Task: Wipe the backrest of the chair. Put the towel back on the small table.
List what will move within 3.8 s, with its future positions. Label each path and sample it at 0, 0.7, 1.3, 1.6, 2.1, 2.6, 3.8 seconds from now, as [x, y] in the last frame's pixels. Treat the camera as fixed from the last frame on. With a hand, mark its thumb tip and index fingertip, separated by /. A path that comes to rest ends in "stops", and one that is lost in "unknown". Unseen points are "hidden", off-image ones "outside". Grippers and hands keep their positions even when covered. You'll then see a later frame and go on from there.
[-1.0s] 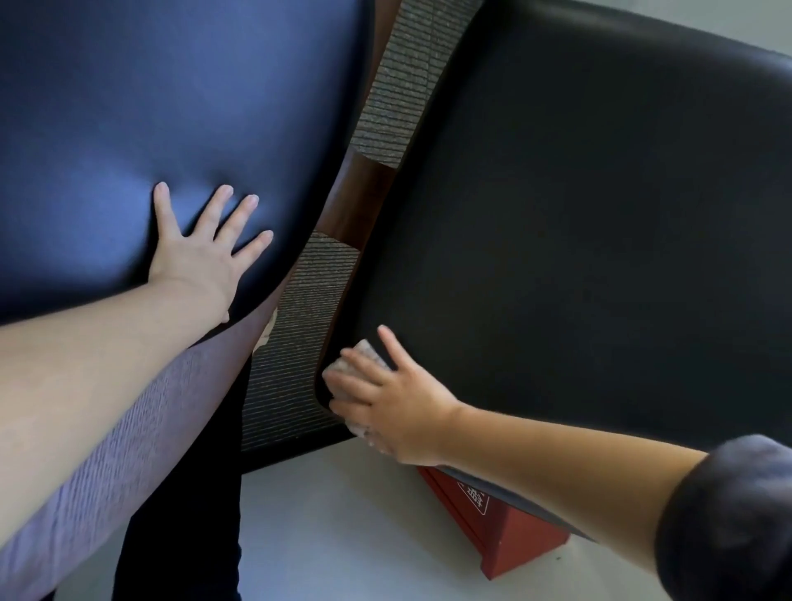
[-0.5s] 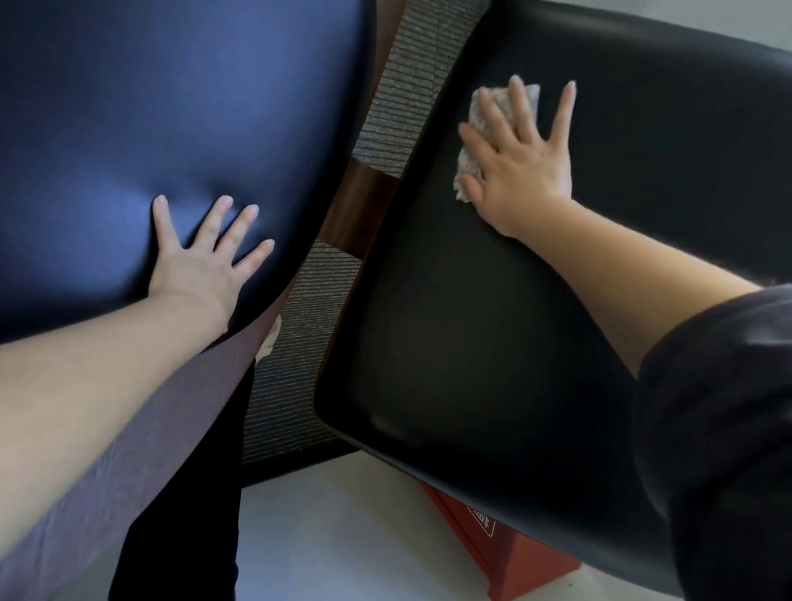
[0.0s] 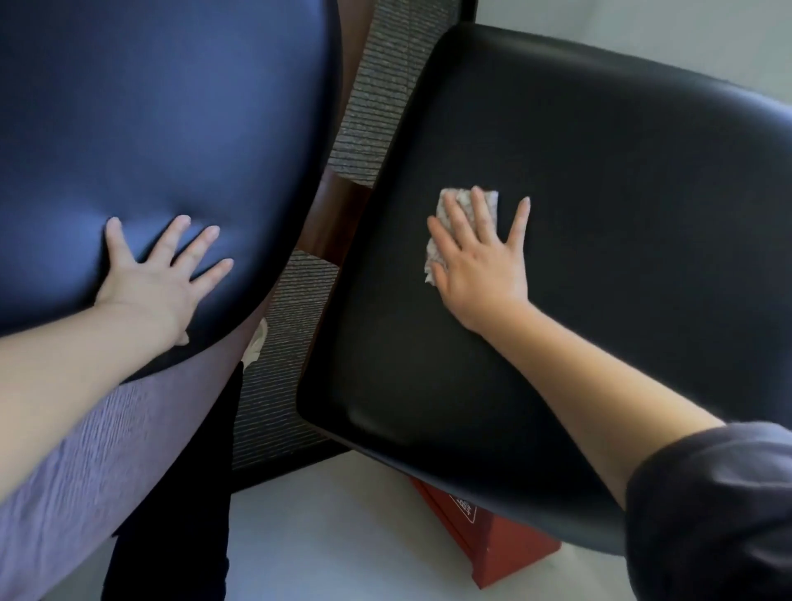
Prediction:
small gray dotted towel: [460, 235] [413, 494] outside outside hidden hidden hidden
left hand: [193, 332]/[225, 250] [289, 431]/[290, 405] [223, 571]/[224, 568] outside unknown
right hand: [433, 259]/[435, 214] [444, 461]/[411, 441] outside/[353, 554] outside unknown

